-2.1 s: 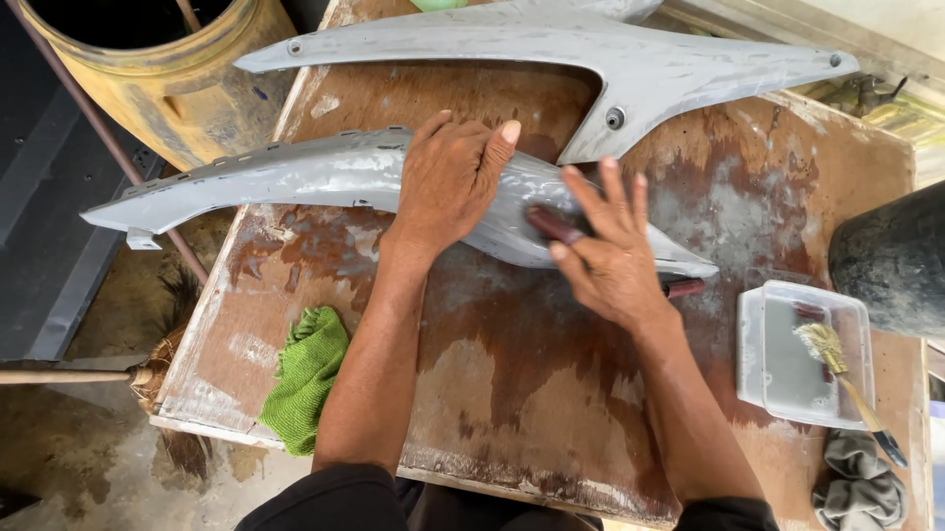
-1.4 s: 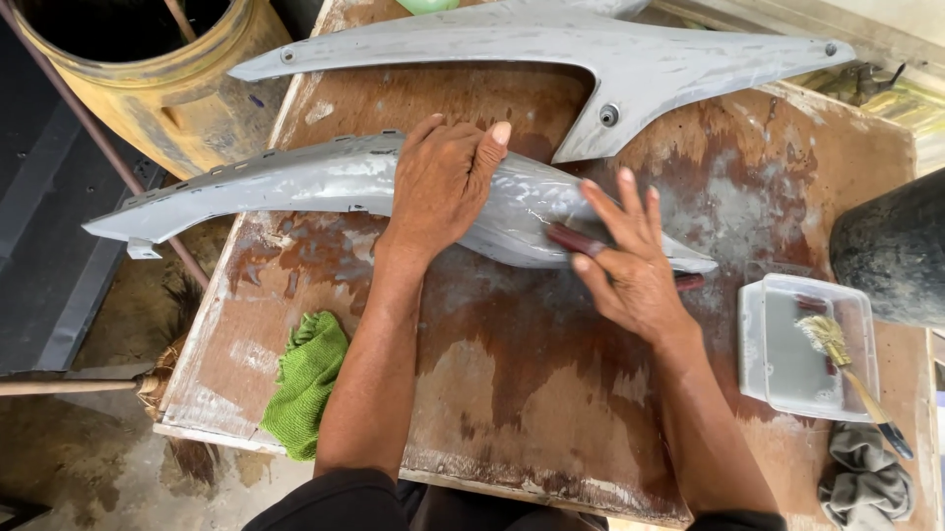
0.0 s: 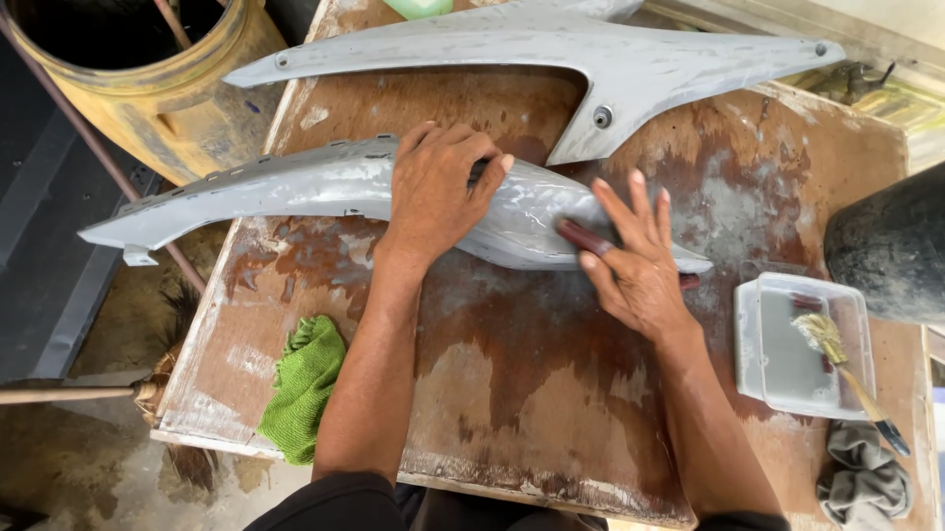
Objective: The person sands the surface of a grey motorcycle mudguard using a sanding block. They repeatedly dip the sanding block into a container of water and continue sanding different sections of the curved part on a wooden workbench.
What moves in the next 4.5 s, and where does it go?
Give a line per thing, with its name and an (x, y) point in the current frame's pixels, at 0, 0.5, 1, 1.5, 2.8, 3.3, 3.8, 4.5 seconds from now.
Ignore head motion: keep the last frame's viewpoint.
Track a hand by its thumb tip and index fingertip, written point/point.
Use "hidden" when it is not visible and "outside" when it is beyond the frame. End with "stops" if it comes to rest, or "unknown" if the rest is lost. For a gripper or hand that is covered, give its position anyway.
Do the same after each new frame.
long curved grey mudguard: (384, 181) (384, 182) (384, 180) (386, 182) (458, 193) (450, 186) (439, 179) (418, 175)
maroon rolled sandpaper block: (583, 237) (590, 234) (596, 231) (602, 225) (667, 226) (662, 226) (653, 222) (816, 321)
left hand: (505, 161)/(494, 167) (501, 162)/(493, 170) (505, 163)/(495, 171) (506, 162)/(496, 171) (532, 195)/(521, 142) (607, 313)/(589, 243) (561, 290)/(555, 232) (747, 361)/(756, 314)
right hand: (583, 250)/(564, 227) (588, 248)/(569, 222) (592, 246)/(575, 218) (599, 242)/(583, 212) (661, 247)/(647, 215) (657, 246)/(641, 220) (653, 238)/(635, 227) (797, 331)/(805, 311)

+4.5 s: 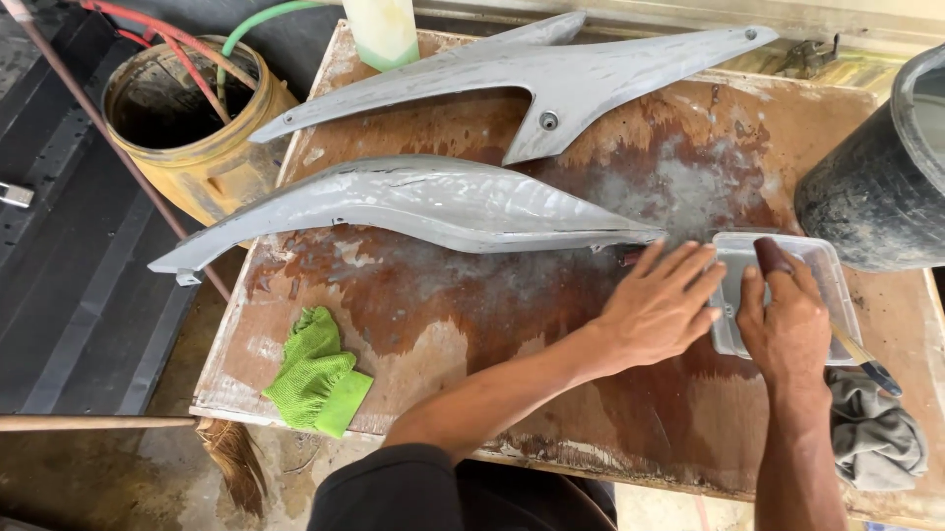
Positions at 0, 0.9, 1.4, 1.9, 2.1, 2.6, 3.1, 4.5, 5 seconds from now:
long curved grey mudguard: (413, 198) (413, 198) (413, 198) (369, 193) (368, 197) (364, 194) (352, 198) (363, 198) (382, 204)
maroon rolled sandpaper block: (772, 258) (770, 307) (787, 282) (499, 225) (530, 224) (513, 225) (417, 222) (521, 200) (543, 202)
left hand: (714, 307)/(716, 263) (749, 305)/(727, 299) (749, 275)/(747, 265) (432, 153)/(427, 165) (427, 149)/(428, 164) (420, 151)/(422, 153) (387, 145)/(414, 151) (393, 136)/(435, 158) (453, 185)/(454, 159)
right hand: (755, 271)/(761, 251) (751, 329)/(752, 323) (781, 279)/(790, 299) (497, 237)/(487, 215) (524, 239)/(514, 218) (509, 237)/(490, 218) (411, 232)/(404, 219) (518, 214)/(508, 185) (537, 216)/(530, 184)

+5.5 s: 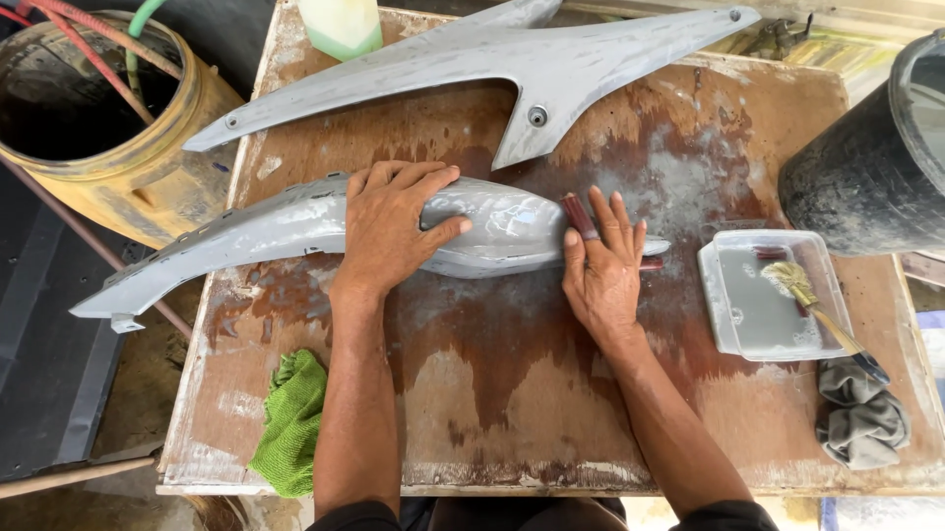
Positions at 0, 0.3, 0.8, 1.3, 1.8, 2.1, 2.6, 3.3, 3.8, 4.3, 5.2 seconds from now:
maroon rolled sandpaper block: (580, 217) (534, 233) (528, 249) (604, 243) (599, 243) (619, 242) (631, 245) (590, 234) (592, 239) (591, 241) (549, 241)
right hand: (571, 234)/(569, 203) (528, 246)/(519, 227) (526, 264)/(532, 270) (604, 255)/(605, 265) (599, 256)/(585, 242) (618, 259)/(605, 242) (627, 259)/(612, 237) (588, 248)/(573, 225) (593, 255)/(576, 237) (591, 254)/(576, 240) (551, 253)/(541, 245)

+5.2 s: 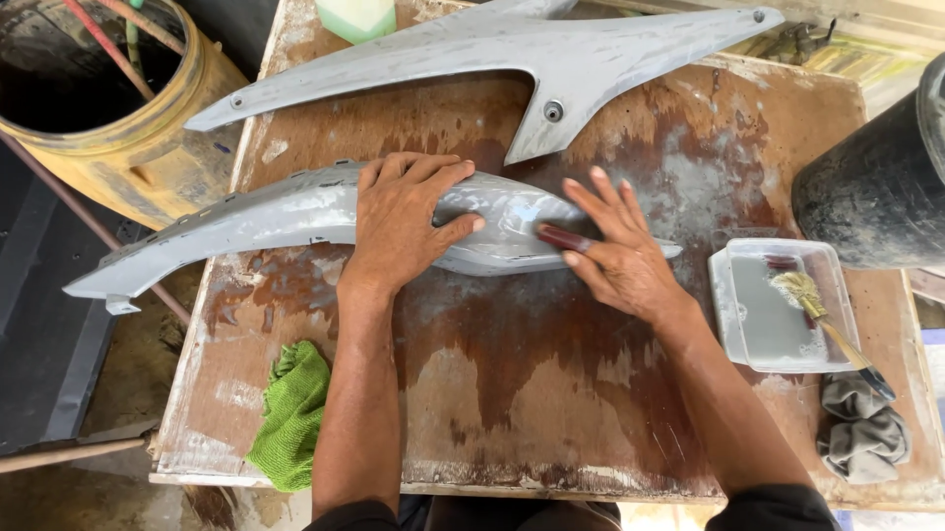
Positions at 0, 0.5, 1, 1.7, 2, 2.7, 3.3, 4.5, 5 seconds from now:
long curved grey mudguard: (381, 208) (380, 207) (383, 207) (395, 209) (401, 206) (451, 209) (457, 203) (469, 196) (435, 210)
maroon rolled sandpaper block: (563, 237) (550, 242) (559, 229) (597, 230) (623, 243) (639, 253) (660, 255) (682, 251) (660, 260)
left hand: (477, 220)/(472, 172) (476, 217)/(471, 171) (479, 215)/(475, 173) (487, 217)/(482, 172) (492, 215)/(478, 171) (539, 230)/(531, 184) (553, 225)/(537, 184) (537, 241)/(518, 170) (520, 239)/(504, 191)
right hand: (565, 250)/(554, 241) (552, 257)/(534, 239) (556, 241)/(541, 215) (589, 240)/(583, 212) (615, 256)/(610, 234) (625, 260)/(624, 252) (647, 259)/(645, 264) (671, 262)/(672, 254) (652, 266)/(648, 272)

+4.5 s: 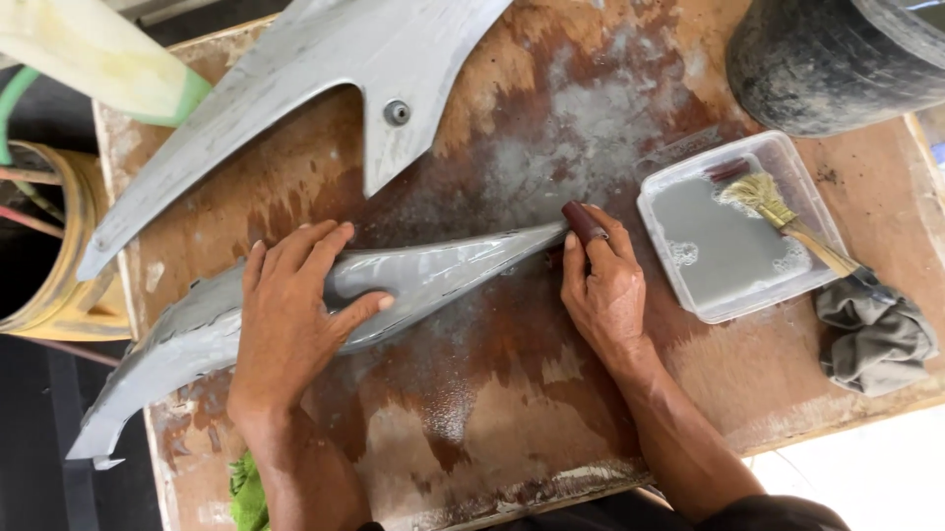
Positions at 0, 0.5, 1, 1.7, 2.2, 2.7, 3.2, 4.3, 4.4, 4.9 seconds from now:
long curved grey mudguard: (295, 299) (278, 322) (275, 326) (268, 330) (274, 335) (267, 337) (262, 345) (260, 346) (259, 347) (269, 338)
maroon rolled sandpaper block: (583, 223) (569, 236) (567, 237) (565, 243) (566, 241) (563, 245) (563, 242) (562, 249) (563, 249) (541, 271)
left hand: (396, 305)/(350, 231) (385, 304)/(353, 253) (382, 307)/(352, 260) (385, 308)/(355, 260) (385, 302)/(359, 261) (382, 309)/(360, 266) (383, 313)/(357, 272) (384, 313)/(359, 274) (384, 312)/(359, 274) (386, 294)/(362, 262)
right hand: (574, 241)/(574, 228) (560, 249)/(564, 253) (552, 251)/(557, 257) (551, 255)/(563, 269) (552, 259)/(563, 270) (544, 261)/(559, 270) (546, 262)/(558, 262) (544, 264)/(555, 269) (546, 265)/(556, 268) (525, 286)/(530, 282)

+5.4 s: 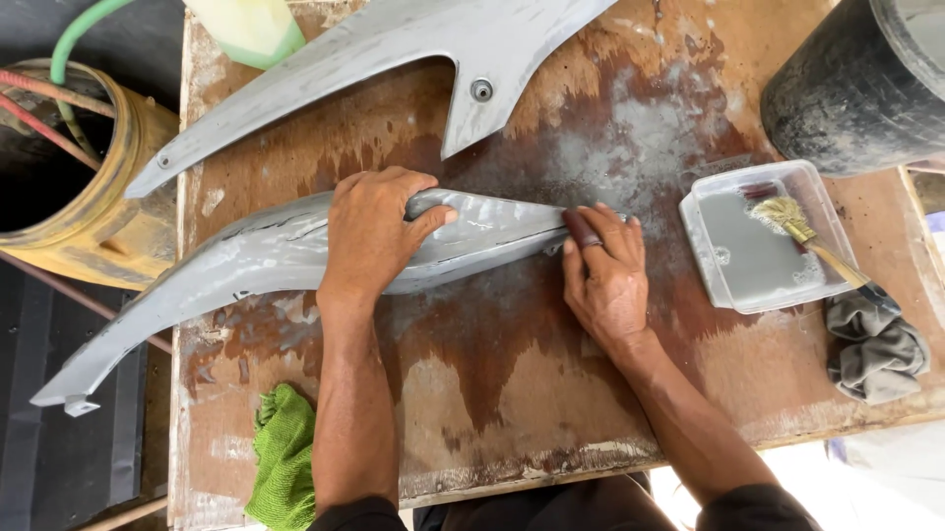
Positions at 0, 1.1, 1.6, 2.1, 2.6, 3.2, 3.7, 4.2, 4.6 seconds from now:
long curved grey mudguard: (340, 242) (340, 227) (355, 209) (370, 189) (381, 177) (381, 172) stops
maroon rolled sandpaper block: (580, 227) (603, 196) (614, 172) (612, 185) (626, 192) (660, 183) (635, 195) (625, 198) (615, 202)
left hand: (452, 216)/(436, 188) (391, 277)/(401, 199) (420, 247)/(434, 177) (473, 212)/(447, 145) (485, 183)/(451, 132) stops
right hand: (568, 238)/(568, 237) (587, 207)/(592, 194) (592, 187)/(603, 177) (598, 204)/(601, 192) (614, 205)/(614, 207) (650, 194)/(649, 209) (628, 210)/(632, 217) (617, 213)/(621, 218) (606, 216)/(610, 224)

